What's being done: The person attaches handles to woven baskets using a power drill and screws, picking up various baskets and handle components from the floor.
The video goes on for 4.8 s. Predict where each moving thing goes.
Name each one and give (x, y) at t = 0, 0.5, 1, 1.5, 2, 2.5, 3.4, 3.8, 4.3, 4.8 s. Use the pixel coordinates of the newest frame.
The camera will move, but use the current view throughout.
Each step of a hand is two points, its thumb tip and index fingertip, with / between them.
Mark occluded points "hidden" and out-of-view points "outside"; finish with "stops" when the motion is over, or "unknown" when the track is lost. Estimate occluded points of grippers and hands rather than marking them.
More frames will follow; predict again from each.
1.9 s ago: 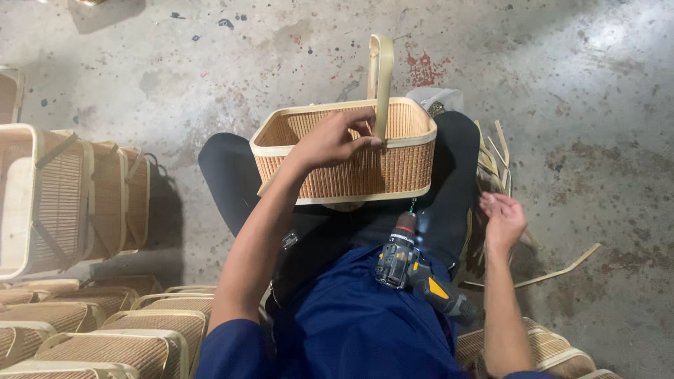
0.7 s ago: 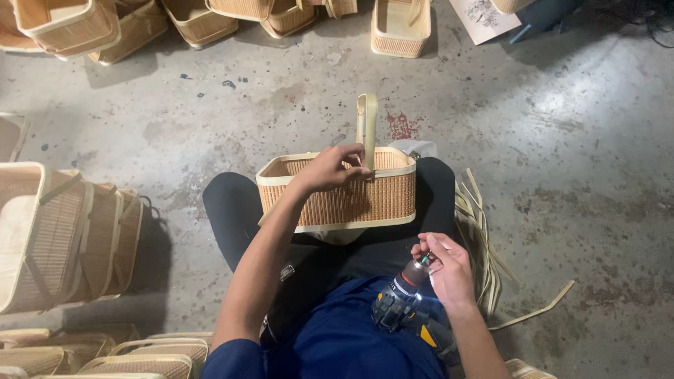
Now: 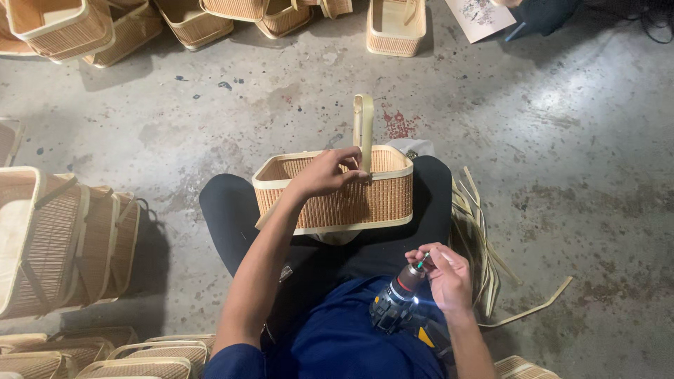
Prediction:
woven bamboo basket with handles: (333, 191) (333, 192) (336, 191) (333, 191) (334, 188) (332, 184) (332, 180) (334, 179) stops
grey and yellow cordless drill: (402, 307) (411, 293) (403, 289) (421, 293) (421, 264) (394, 258) (390, 257) (408, 280) (402, 275) (404, 288)
arched bamboo handle: (365, 118) (363, 117) (364, 119) (363, 116) (368, 114) (370, 110) (377, 112) (405, 116) (427, 132) (421, 120)
left hand: (365, 175)/(359, 166) (364, 176)/(359, 167) (366, 176)/(363, 162) (364, 178)/(361, 161) (366, 182)/(364, 163) (366, 183)/(365, 160) (368, 188)/(367, 172) (371, 190)/(369, 180) (371, 185)/(368, 185) (320, 180)/(319, 170)
right hand: (437, 249)/(422, 251) (441, 238)/(429, 236) (413, 320)/(424, 278) (418, 327)/(433, 288) (395, 276)/(395, 258) (371, 272)/(372, 259) (369, 277)/(369, 256) (391, 313)/(386, 287) (405, 307)/(422, 268) (465, 267)/(461, 264)

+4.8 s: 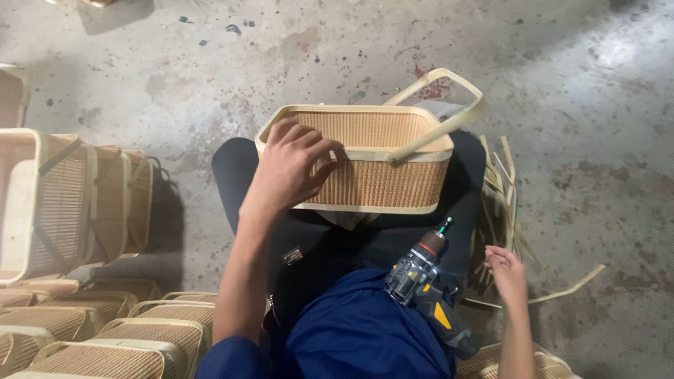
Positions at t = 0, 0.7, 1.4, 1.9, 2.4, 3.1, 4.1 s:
woven bamboo basket with handles: (355, 158) (369, 147) (365, 152) (356, 155) (345, 152) (350, 145) (268, 142)
arched bamboo handle: (469, 89) (469, 89) (478, 106) (453, 160) (456, 150) (442, 211) hidden
left hand: (336, 163)/(336, 152) (308, 164)/(318, 145) (311, 192)/(317, 177) (298, 193)/(281, 158) (289, 194)/(265, 164) (283, 203)/(259, 177) (255, 204)/(264, 193)
right hand: (490, 248)/(486, 243) (452, 246)/(454, 245) (473, 168)/(460, 139) (453, 179)/(457, 155) (464, 180)/(469, 140) (448, 163)/(431, 150) (438, 110)/(430, 88)

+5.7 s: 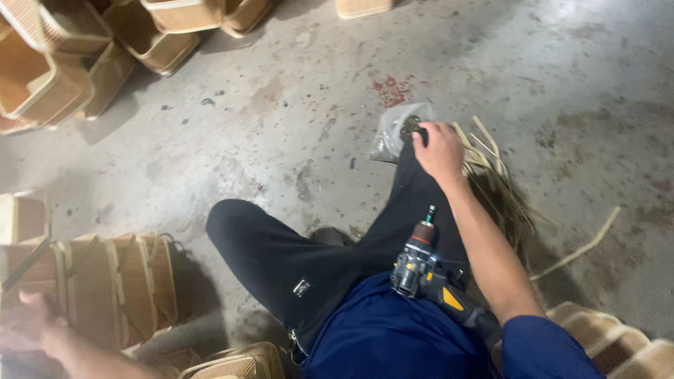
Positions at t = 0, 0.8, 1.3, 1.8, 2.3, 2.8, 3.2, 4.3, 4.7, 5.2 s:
woven bamboo basket with handles: (26, 295) hidden hidden hidden (70, 310) stops
woven bamboo basket without finished handles: hidden outside outside outside (356, 175) (330, 171) (336, 187) (332, 187) (338, 188) (336, 193)
bamboo handle strip: hidden hidden hidden hidden hidden hidden hidden (502, 180) (540, 206) (526, 210)
bamboo handle strip: hidden hidden hidden hidden hidden hidden hidden (497, 186) (533, 207) (519, 215)
left hand: (25, 284)/(5, 292) (288, 194)/(282, 185) (281, 202)/(275, 195) (331, 186)/(338, 171) (352, 230)/(356, 209) (336, 210)/(324, 196) (335, 211)/(324, 203) (331, 205)/(320, 200) (339, 195)/(325, 190) (342, 198)/(325, 194)

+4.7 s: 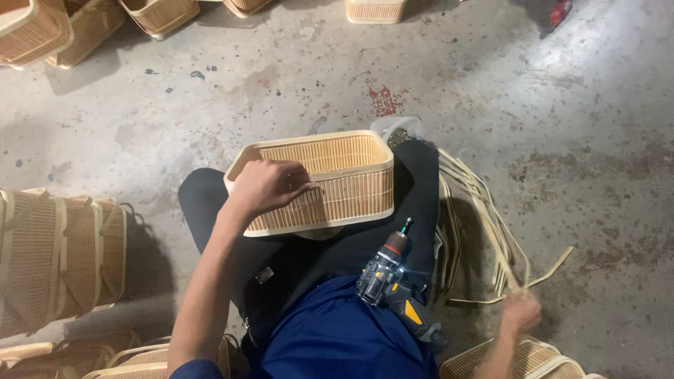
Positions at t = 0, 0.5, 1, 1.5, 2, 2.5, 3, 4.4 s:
woven bamboo basket without finished handles: (312, 182) (309, 186) (300, 184) (295, 182) (297, 183) (302, 181) (304, 182) (307, 168)
bamboo handle strip: (495, 237) (482, 238) (507, 236) (379, 77) (312, 85) (367, 80) (314, 108) (290, 113)
bamboo handle strip: (489, 237) (476, 241) (498, 230) (374, 76) (329, 60) (314, 81) (302, 92) (280, 112)
left hand: (312, 189)/(300, 182) (314, 191)/(298, 185) (321, 184)/(303, 180) (319, 192)/(327, 172) (319, 184)/(314, 170) (323, 177)/(322, 163) (328, 177)/(326, 172) (319, 178)/(319, 171)
right hand: (514, 288)/(514, 288) (489, 295)/(498, 290) (515, 268)/(511, 263) (347, 164)/(336, 172) (328, 158)/(309, 162) (341, 146)/(333, 143) (336, 146)/(326, 132) (437, 217)/(440, 218)

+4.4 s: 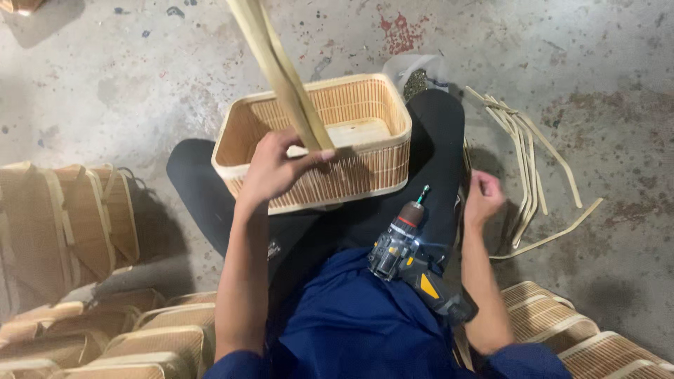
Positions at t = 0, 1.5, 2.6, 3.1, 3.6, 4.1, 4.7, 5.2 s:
grey and yellow cordless drill: (409, 261) (410, 266) (491, 287) (415, 235) (405, 232) (432, 214) (432, 210) (418, 217)
woven bamboo basket without finished handles: (314, 142) (313, 151) stops
bamboo handle strip: (286, 68) (337, 65) (319, 78) (311, 75) (318, 78) (368, 54) (360, 55) (345, 58)
bamboo handle strip: (274, 68) (324, 64) (306, 69) (298, 70) (307, 70) (348, 56) (339, 58) (332, 60)
left hand: (330, 154)/(329, 144) (351, 143)/(348, 135) (345, 137)/(341, 123) (340, 138)/(330, 123) (344, 145)/(336, 137) (354, 135)/(352, 125) (358, 139)/(351, 123) (352, 137)/(343, 113)
right hand: (464, 176)/(467, 177) (439, 208)/(437, 198) (459, 328)/(463, 269) (387, 259)/(383, 220) (379, 258)/(375, 220) (415, 240)/(392, 201) (415, 237)/(396, 199) (387, 238)/(385, 219)

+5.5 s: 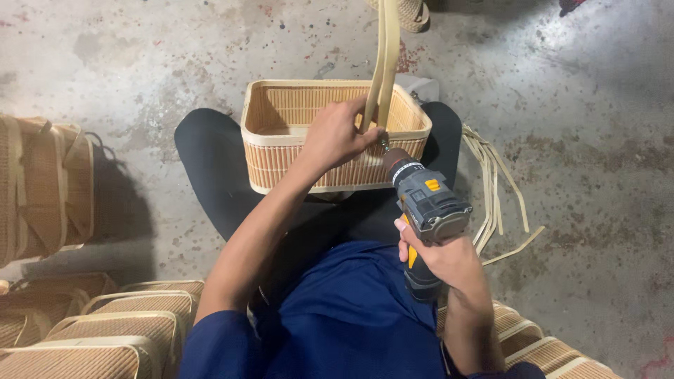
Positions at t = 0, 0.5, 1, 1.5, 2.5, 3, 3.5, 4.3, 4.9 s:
grey and yellow cordless drill: (427, 208) (418, 215) (417, 227) (401, 257) (407, 254) stops
woven bamboo basket without finished handles: (335, 136) (336, 135) (337, 136) (337, 135) (362, 120) (355, 111) (353, 115) (354, 129) (358, 133)
bamboo handle strip: (391, 55) (399, 55) (395, 53) (403, 58) (404, 42) stops
bamboo handle strip: (380, 55) (385, 55) (381, 54) (398, 61) (291, 1) (253, 11) (268, 17) (284, 45) (283, 45)
left hand: (381, 132)/(375, 107) (382, 132)/(376, 110) (383, 133)/(375, 114) (386, 134)/(379, 113) (294, 84)/(304, 88) (313, 99)/(307, 89) (321, 105)/(311, 95) (328, 115)/(309, 102) (323, 106)/(315, 98)
right hand: (400, 227)/(402, 215) (391, 229)/(392, 218) (397, 254)/(399, 228) (401, 283)/(425, 228) (416, 205)/(414, 207) (419, 207)/(417, 209) (458, 189)/(456, 187) (427, 177)/(435, 180) (421, 181)/(423, 186)

